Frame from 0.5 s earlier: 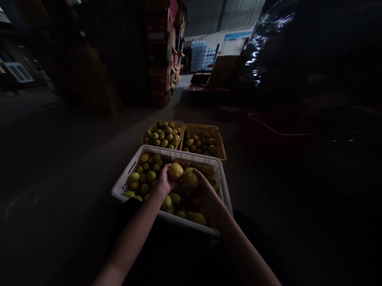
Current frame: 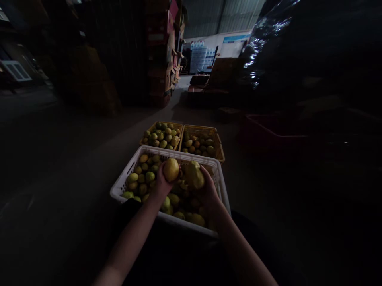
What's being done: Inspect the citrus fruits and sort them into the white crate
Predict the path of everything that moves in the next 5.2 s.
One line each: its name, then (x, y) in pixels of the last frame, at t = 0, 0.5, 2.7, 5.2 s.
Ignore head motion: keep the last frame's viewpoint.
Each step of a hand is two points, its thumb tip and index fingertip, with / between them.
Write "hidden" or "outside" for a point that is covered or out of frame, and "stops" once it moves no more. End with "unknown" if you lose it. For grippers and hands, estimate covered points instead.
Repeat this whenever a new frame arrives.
large yellow-green citrus fruit: (195, 176) (192, 177) hidden (204, 178)
left hand: (166, 161)/(171, 161) (166, 163)/(171, 161) (169, 168)/(172, 168) (161, 146)/(163, 142)

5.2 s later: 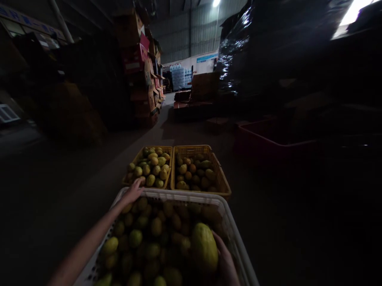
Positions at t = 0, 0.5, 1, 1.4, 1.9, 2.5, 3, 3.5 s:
left hand: (142, 187)/(145, 180) outside outside outside outside outside outside outside

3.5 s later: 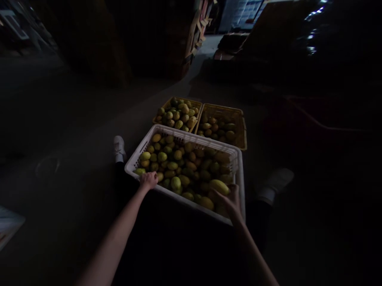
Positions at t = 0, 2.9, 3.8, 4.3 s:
large yellow citrus fruit: (219, 188) (220, 238) (221, 197) (221, 182)
green citrus fruit: hidden (181, 211) (182, 177) (182, 165)
left hand: (157, 177)/(156, 177) (175, 194)/(186, 197) unknown
right hand: (211, 188)/(223, 184) (236, 239)/(222, 221) unknown

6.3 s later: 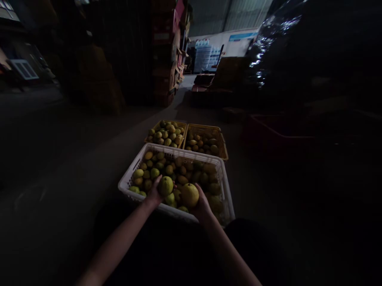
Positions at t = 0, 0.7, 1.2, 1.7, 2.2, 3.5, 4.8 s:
large yellow citrus fruit: (190, 195) (193, 192) (192, 193) (192, 191) (191, 191) (197, 191) hidden
green citrus fruit: (162, 182) (168, 184) (166, 184) (165, 182) (166, 181) (183, 183) hidden
right hand: (192, 183)/(187, 184) (196, 183)/(192, 184) (195, 181)/(192, 183) (196, 183)/(192, 183) (197, 182)/(191, 182) (207, 178)/(201, 180) unknown

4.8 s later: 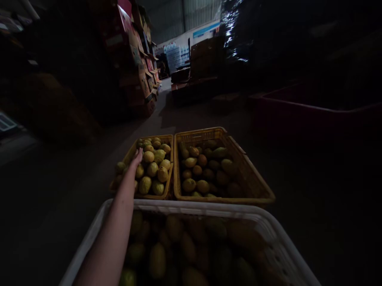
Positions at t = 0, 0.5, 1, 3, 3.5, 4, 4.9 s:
left hand: (142, 148)/(141, 147) (96, 256)/(112, 231) outside unknown

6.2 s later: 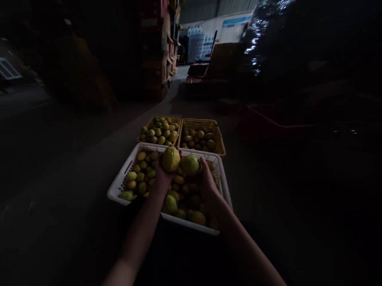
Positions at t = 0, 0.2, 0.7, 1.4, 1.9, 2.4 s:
large green citrus fruit: (190, 165) (189, 166) (188, 169) (196, 165) (199, 164) (202, 167)
bumpy yellow-green citrus fruit: (171, 160) (171, 159) (170, 168) (170, 161) (178, 165) (176, 163)
left hand: (164, 151)/(171, 144) (163, 153)/(170, 147) (163, 159)/(174, 162) (175, 172)/(165, 153) (180, 176)/(172, 156) (174, 168)/(170, 154)
right hand: (198, 155)/(186, 158) (194, 157)/(187, 156) (186, 172)/(186, 162) (188, 174)/(201, 157) (193, 175)/(204, 155) (204, 164)/(201, 157)

